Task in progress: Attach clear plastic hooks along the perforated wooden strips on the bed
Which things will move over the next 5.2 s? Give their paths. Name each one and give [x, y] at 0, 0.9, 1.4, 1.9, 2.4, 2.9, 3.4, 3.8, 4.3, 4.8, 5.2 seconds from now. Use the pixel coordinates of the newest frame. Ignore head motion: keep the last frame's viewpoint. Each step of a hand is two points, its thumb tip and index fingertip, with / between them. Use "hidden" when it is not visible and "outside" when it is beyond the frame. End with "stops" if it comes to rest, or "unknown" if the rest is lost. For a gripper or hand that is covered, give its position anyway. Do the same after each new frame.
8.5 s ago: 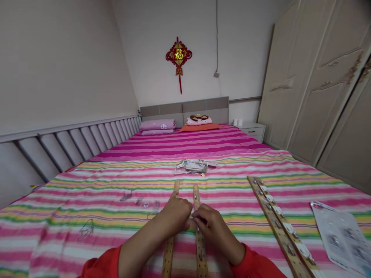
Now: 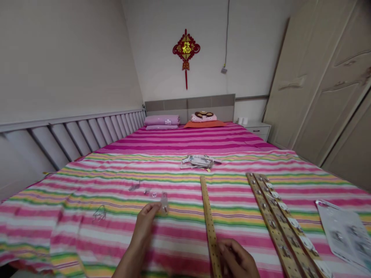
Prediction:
perforated wooden strip: [210, 226] [208, 215] stops
clear plastic hook: [163, 208] [207, 215] [204, 186] [203, 182] stops
clear plastic hook: [134, 186] [134, 186] [134, 186] [134, 186] [134, 186] [134, 186] [134, 186] [131, 188] [132, 190] [159, 210] [179, 220]
left hand: [161, 204]/[160, 206] [206, 210]/[203, 210] [204, 182]/[200, 185] [200, 174]/[200, 177] [199, 173]/[198, 175] [199, 174]/[198, 176] [196, 183]/[195, 183] [132, 187]/[132, 186] [129, 190]/[130, 192] [154, 211]/[153, 211] [173, 225]/[175, 224]
right hand: [218, 242]/[215, 247] [212, 211]/[214, 216] [205, 180]/[208, 184] [205, 175]/[205, 176] [204, 175]/[205, 174] [205, 176]/[205, 179] [211, 175]/[215, 183] [218, 200]/[219, 204] [221, 210]/[220, 211] [194, 223]/[194, 227] [185, 220]/[175, 214]

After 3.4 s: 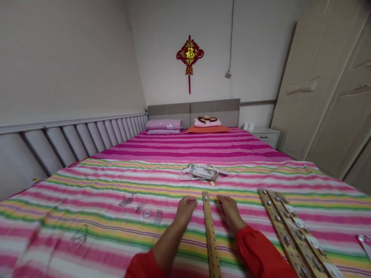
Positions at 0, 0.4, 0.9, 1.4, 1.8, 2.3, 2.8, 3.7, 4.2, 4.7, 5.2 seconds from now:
clear plastic hook: [125, 202] [121, 202] [122, 205] [148, 239] [172, 261] [172, 271] [187, 264] outside outside outside outside
clear plastic hook: hidden hidden hidden hidden hidden hidden [153, 244] [160, 239] stops
left hand: [197, 201]/[196, 200] [121, 202]/[122, 200] [119, 206]/[119, 208] [141, 244]/[140, 241] [163, 269]/[167, 267] [162, 268]/[168, 269] [157, 244]/[158, 242] outside outside outside outside
right hand: [216, 192]/[220, 202] [225, 231]/[226, 235] [230, 248]/[229, 247] [192, 270]/[193, 273] [180, 264]/[166, 253] [181, 261]/[172, 267] [194, 258]/[194, 253] outside outside outside outside

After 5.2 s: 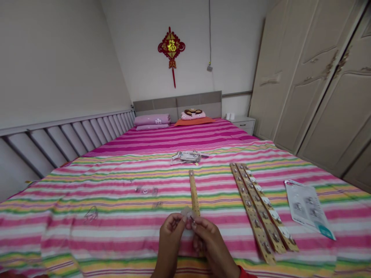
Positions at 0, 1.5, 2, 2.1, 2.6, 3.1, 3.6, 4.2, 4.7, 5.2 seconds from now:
clear plastic hook: [189, 219] [192, 183] stops
clear plastic hook: [158, 204] [158, 204] [158, 204] [158, 204] [158, 204] [156, 206] [155, 204] [172, 214] [187, 225] [195, 218]
left hand: [187, 217]/[184, 220] [192, 181]/[189, 183] [191, 182]/[189, 184] [191, 182]/[189, 185] [190, 181]/[189, 184] [157, 206]/[156, 206] [157, 203]/[158, 203] [170, 216]/[168, 211] [188, 224]/[184, 223] [188, 223]/[186, 226]
right hand: [193, 221]/[191, 221] [196, 181]/[197, 185] [196, 182]/[197, 186] [196, 182]/[197, 185] [196, 182]/[198, 184] [201, 207]/[201, 211] [200, 218]/[200, 224] [186, 228]/[188, 228] [196, 232]/[191, 233] [200, 220]/[200, 224]

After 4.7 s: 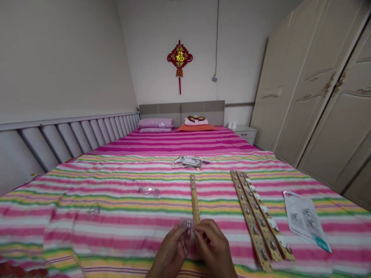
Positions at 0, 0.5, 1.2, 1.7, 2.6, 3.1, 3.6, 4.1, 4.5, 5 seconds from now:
clear plastic hook: [188, 225] [196, 219] [196, 208] [195, 197] stops
clear plastic hook: [156, 193] [156, 193] [156, 193] [156, 193] [156, 193] [156, 193] [156, 193] [157, 192] [170, 202] [190, 219]
left hand: [189, 225]/[185, 224] [190, 223]/[188, 226] [195, 206]/[193, 207] [193, 196]/[193, 197] [193, 195]/[192, 196] [194, 196]/[193, 197] [153, 195]/[152, 197] [157, 192]/[156, 197] [167, 206]/[167, 207] [186, 225]/[188, 227]
right hand: [197, 232]/[192, 232] [202, 221]/[201, 226] [200, 207]/[198, 209] [198, 196]/[196, 197] [198, 198]/[196, 197] [197, 198]/[197, 198] [201, 197]/[201, 200] [201, 197]/[201, 200] [204, 200]/[203, 203] [191, 222]/[190, 225]

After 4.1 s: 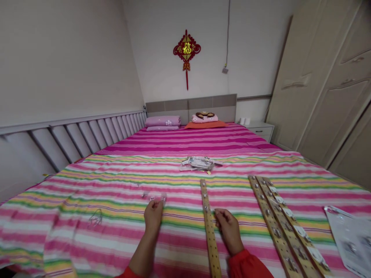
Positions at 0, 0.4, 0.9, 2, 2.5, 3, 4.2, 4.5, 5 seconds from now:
clear plastic hook: [163, 199] [177, 217] [203, 244] [213, 248] [211, 227] [209, 223] [209, 225] stops
left hand: [163, 200]/[162, 205] [174, 224]/[174, 224] [198, 254]/[201, 256] [209, 247]/[207, 249] [208, 230]/[207, 233] [207, 224]/[207, 227] [207, 224]/[206, 225] [207, 224]/[206, 226] [150, 201]/[150, 201]
right hand: [215, 210]/[214, 213] [219, 216]/[218, 219] [204, 252]/[203, 252] [217, 244]/[220, 259] [214, 225]/[214, 229] [213, 222]/[211, 221] [213, 225]/[210, 223] [213, 223]/[214, 220] [216, 225]/[214, 223]

